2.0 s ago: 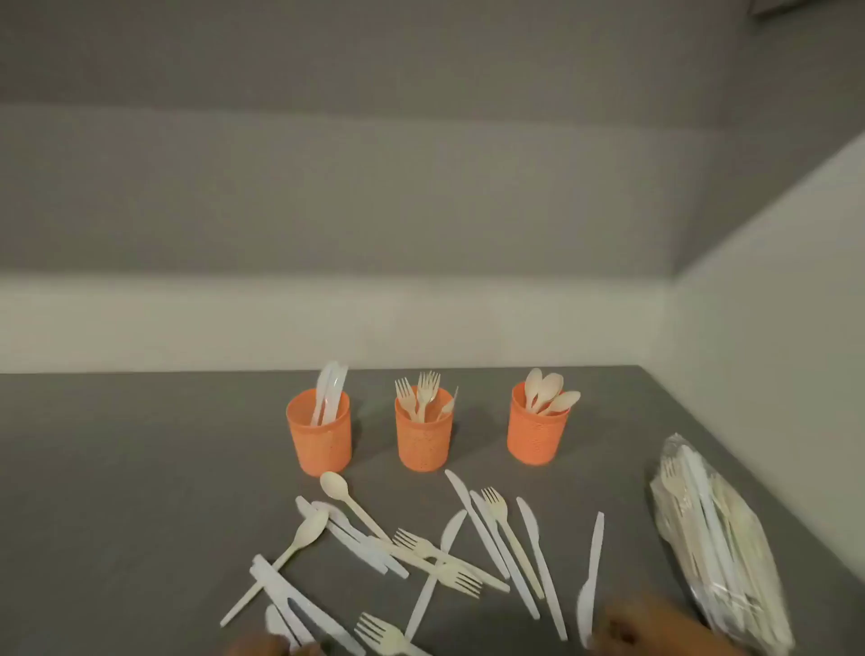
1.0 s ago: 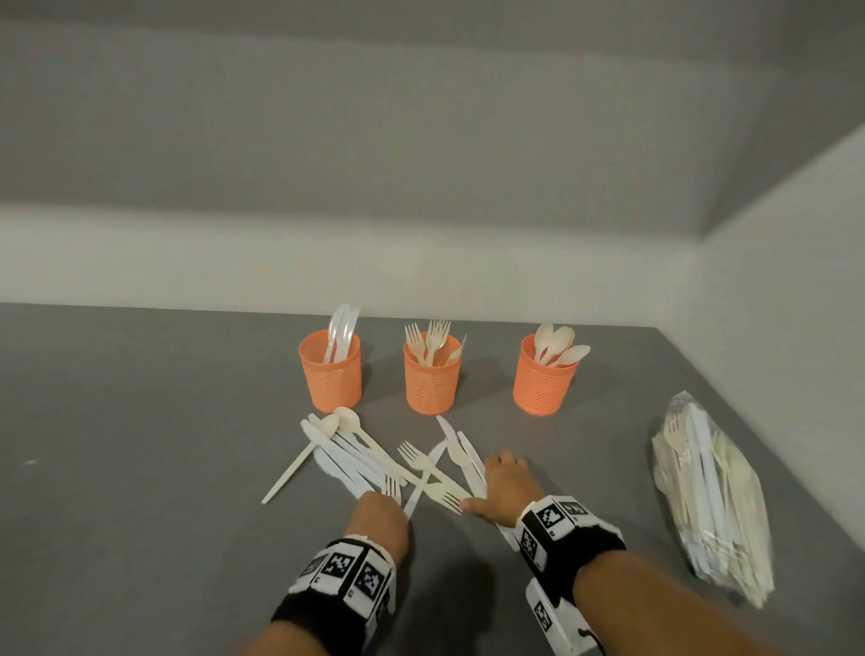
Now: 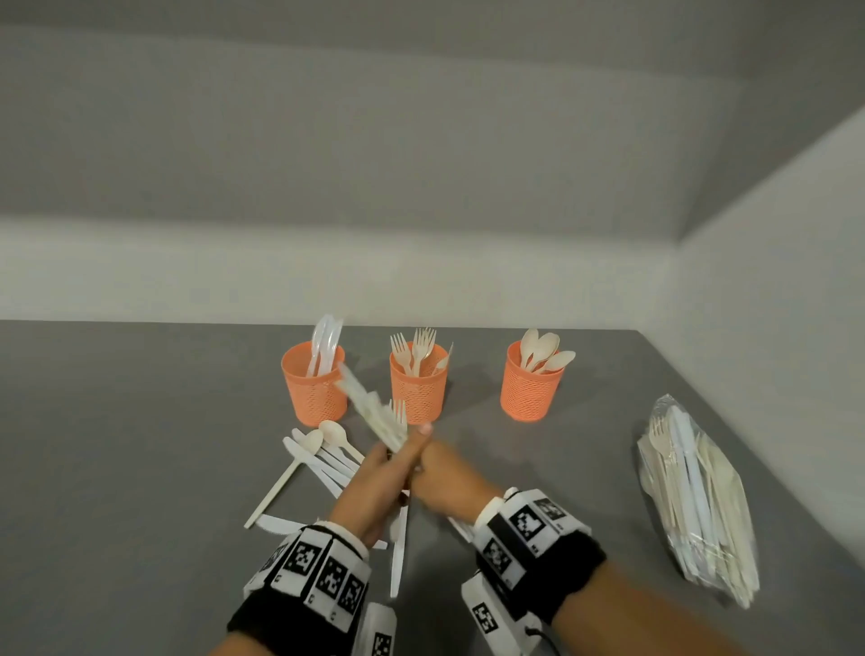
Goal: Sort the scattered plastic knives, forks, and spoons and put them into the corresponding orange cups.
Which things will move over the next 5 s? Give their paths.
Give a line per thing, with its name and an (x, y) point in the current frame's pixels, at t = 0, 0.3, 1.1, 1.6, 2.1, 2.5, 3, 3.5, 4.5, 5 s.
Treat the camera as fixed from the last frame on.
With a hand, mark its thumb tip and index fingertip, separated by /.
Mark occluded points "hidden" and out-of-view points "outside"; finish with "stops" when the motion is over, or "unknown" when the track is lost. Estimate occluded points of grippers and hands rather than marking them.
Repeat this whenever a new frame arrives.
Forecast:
bunch of cream plastic forks: (387, 425) (329, 468) (300, 487) (350, 468) (373, 437) (394, 419) (409, 412) (375, 407) (365, 407) (347, 416)
bunch of white plastic knives: (377, 413) (334, 477) (297, 495) (348, 473) (372, 444) (398, 431) (429, 418) (453, 384) (426, 416) (441, 386)
left hand: (428, 423)/(431, 440) (336, 432)/(337, 440) (317, 459)/(315, 468) (359, 427)/(374, 436) (384, 400)/(393, 408) (396, 375)/(414, 382) (417, 376)/(435, 377) (386, 373)/(392, 382) (380, 380)/(393, 378) (365, 379)/(372, 378)
right hand: (402, 460)/(382, 448) (375, 484)/(366, 461) (425, 504)/(428, 502) (353, 443)/(346, 452) (399, 394)/(400, 388) (413, 402)/(408, 399) (433, 413)/(438, 431) (434, 418)/(446, 420) (428, 451)/(420, 432) (431, 398)/(426, 402)

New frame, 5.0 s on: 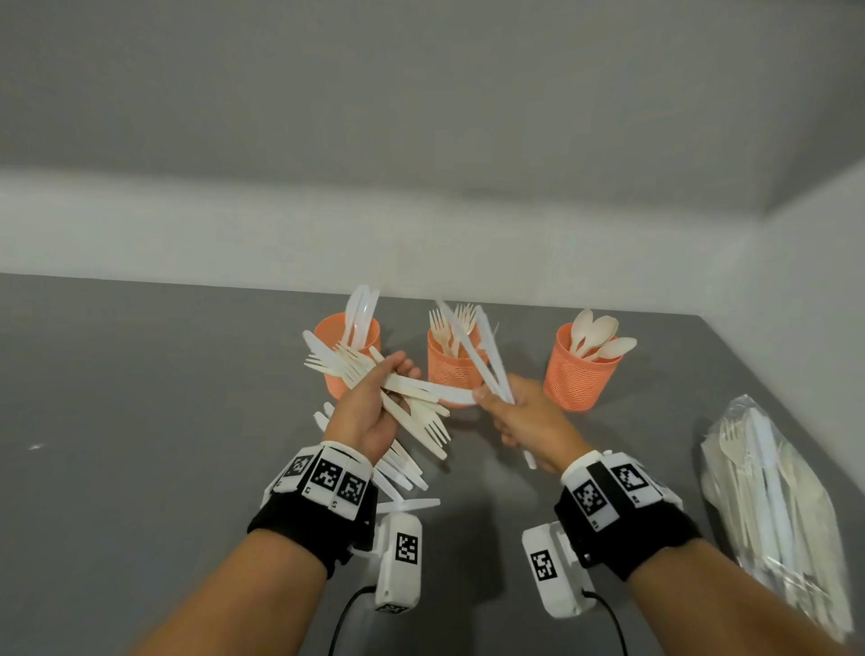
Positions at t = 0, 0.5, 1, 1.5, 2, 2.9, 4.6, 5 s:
bunch of cream plastic forks: (381, 396) (366, 429) (288, 409) (313, 394) (311, 405) (370, 396) hidden (453, 333)
bunch of white plastic knives: (487, 372) (492, 336) (398, 231) (361, 319) stops
left hand: (402, 358)/(409, 357) (380, 384)/(392, 394) (311, 370)/(321, 375) (337, 354)/(349, 367) (340, 376)/(358, 381) (383, 350)/(399, 345) unknown
right hand: (475, 384)/(469, 388) (466, 317)/(458, 339) (373, 223)/(374, 247) (310, 284)/(314, 271) (398, 201)/(390, 208) (415, 408)/(418, 412) unknown

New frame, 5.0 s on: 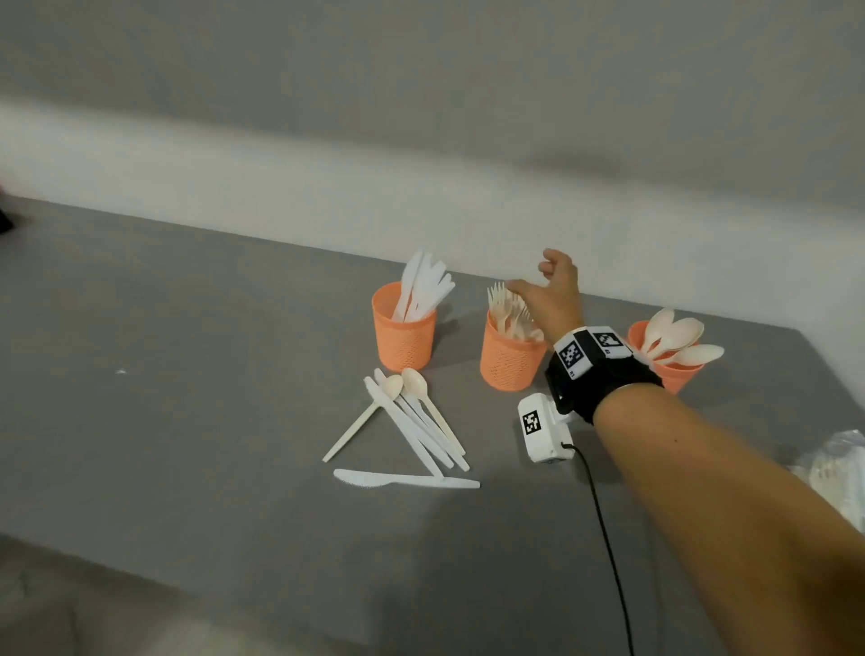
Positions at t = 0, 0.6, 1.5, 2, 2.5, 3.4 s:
cream plastic spoon: (364, 418) (364, 418) (353, 406) (367, 390) (457, 397) (460, 380)
cream plastic spoon: (432, 408) (444, 417) (463, 432) (443, 467) (502, 399) (467, 378)
white plastic knife: (406, 480) (406, 480) (406, 480) (431, 483) (506, 429) (564, 387)
small bunch of white plastic knives: (415, 423) (432, 419) (452, 414) (439, 462) (502, 404) (545, 364)

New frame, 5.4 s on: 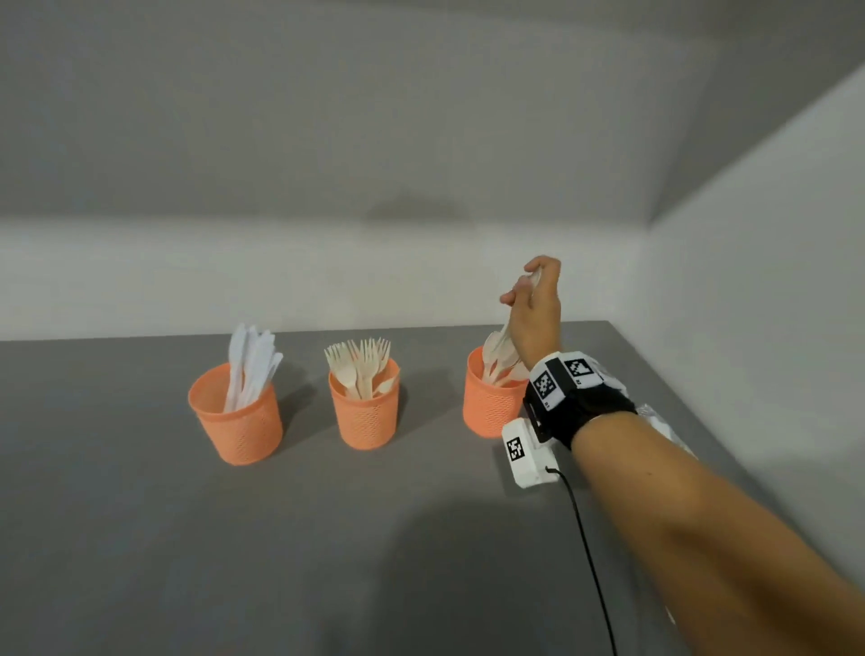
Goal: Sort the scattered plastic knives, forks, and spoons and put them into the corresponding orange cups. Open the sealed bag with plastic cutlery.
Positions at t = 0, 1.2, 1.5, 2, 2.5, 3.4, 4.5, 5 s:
clear zip bag of cutlery: (662, 430) hidden hidden hidden hidden (382, 602) (345, 570) (348, 577)

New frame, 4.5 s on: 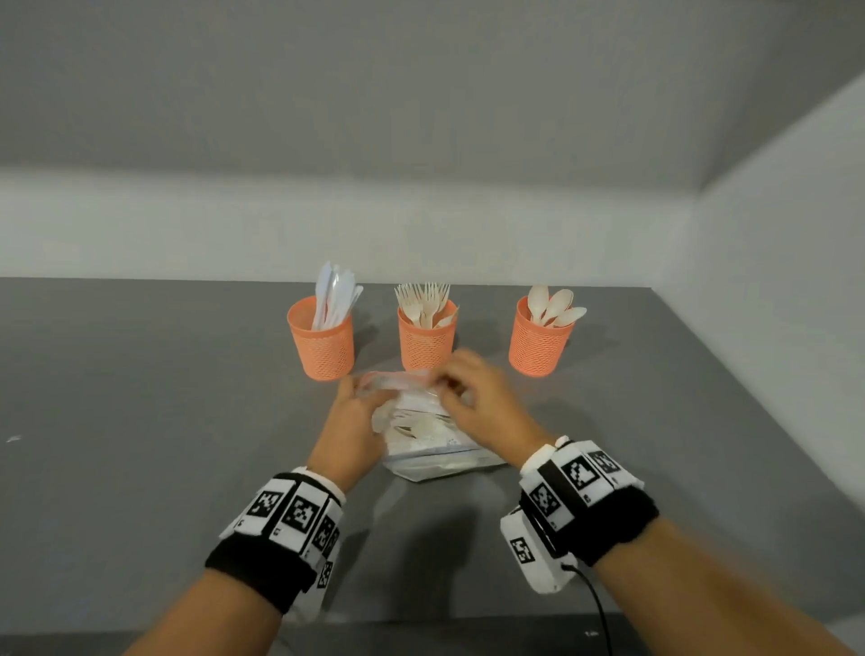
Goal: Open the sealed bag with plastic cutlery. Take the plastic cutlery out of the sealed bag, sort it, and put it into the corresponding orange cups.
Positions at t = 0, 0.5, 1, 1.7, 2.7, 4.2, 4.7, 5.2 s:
clear zip bag of cutlery: (427, 427) (426, 443) (414, 446) (425, 452) stops
bunch of mixed plastic cutlery: hidden hidden (410, 431) (484, 366) (373, 366) (350, 365) (328, 348) (310, 346)
handful of white plastic knives: hidden hidden hidden hidden hidden (393, 365) (383, 321) (357, 334)
left hand: (378, 428)/(402, 391) (389, 464)/(380, 397) (363, 464)/(378, 406) (390, 375)/(386, 362) (398, 342)/(404, 345) (374, 360)/(391, 344) (357, 333)/(370, 325) (342, 342)/(355, 333)
right hand: (445, 388)/(428, 377) (454, 475)/(440, 417) (436, 467)/(424, 421) (451, 362)/(449, 348) (410, 366)/(401, 406) (369, 366)/(373, 374) (360, 324)/(362, 336) (355, 385)/(334, 359)

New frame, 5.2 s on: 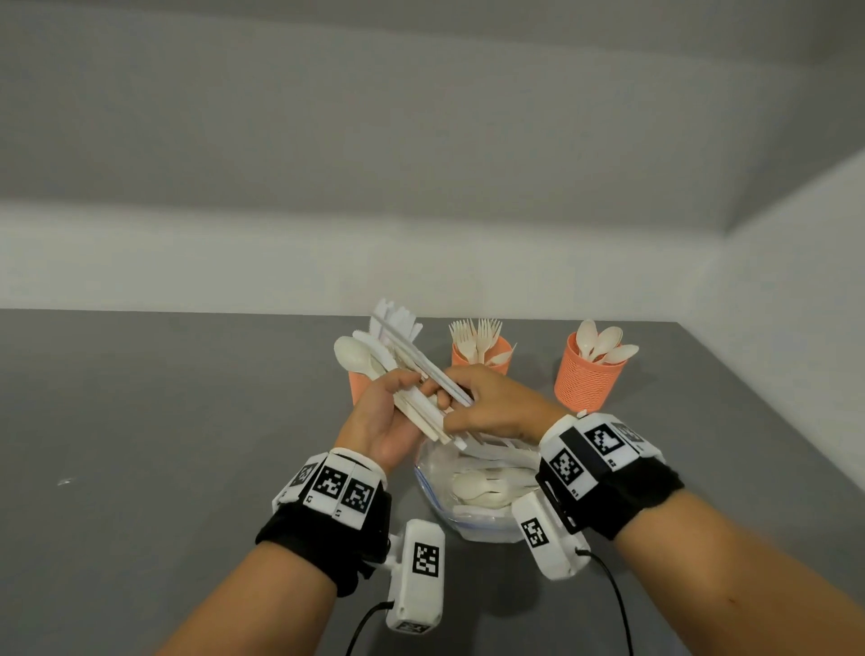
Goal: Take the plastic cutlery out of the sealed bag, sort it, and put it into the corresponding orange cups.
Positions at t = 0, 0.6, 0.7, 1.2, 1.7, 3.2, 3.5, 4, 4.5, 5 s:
bunch of mixed plastic cutlery: (393, 385) (376, 379) (375, 382) (395, 377) (351, 379) (401, 353) (404, 357) (403, 359) (356, 361) (314, 372)
handful of white plastic knives: (435, 373) (406, 379) (413, 380) (447, 365) (479, 302) (402, 310) stops
single white plastic knife: hidden hidden hidden hidden hidden hidden (388, 357) (411, 355) (391, 350) (382, 329)
left hand: (425, 381)/(437, 372) (406, 382)/(426, 369) (408, 380)/(427, 371) (428, 376)/(431, 355) (373, 371)/(379, 361) (414, 339)/(423, 340) (425, 343)/(438, 341) (416, 329)/(420, 325) (369, 341)/(379, 346) (331, 347)/(338, 346)
right hand: (440, 425)/(417, 398) (427, 421)/(408, 382) (431, 414)/(412, 392) (458, 393)/(456, 405) (453, 315)/(443, 313) (431, 352)/(416, 349) (438, 366)/(441, 389) (427, 366)/(419, 372) (423, 368)/(413, 366) (383, 318)/(386, 309)

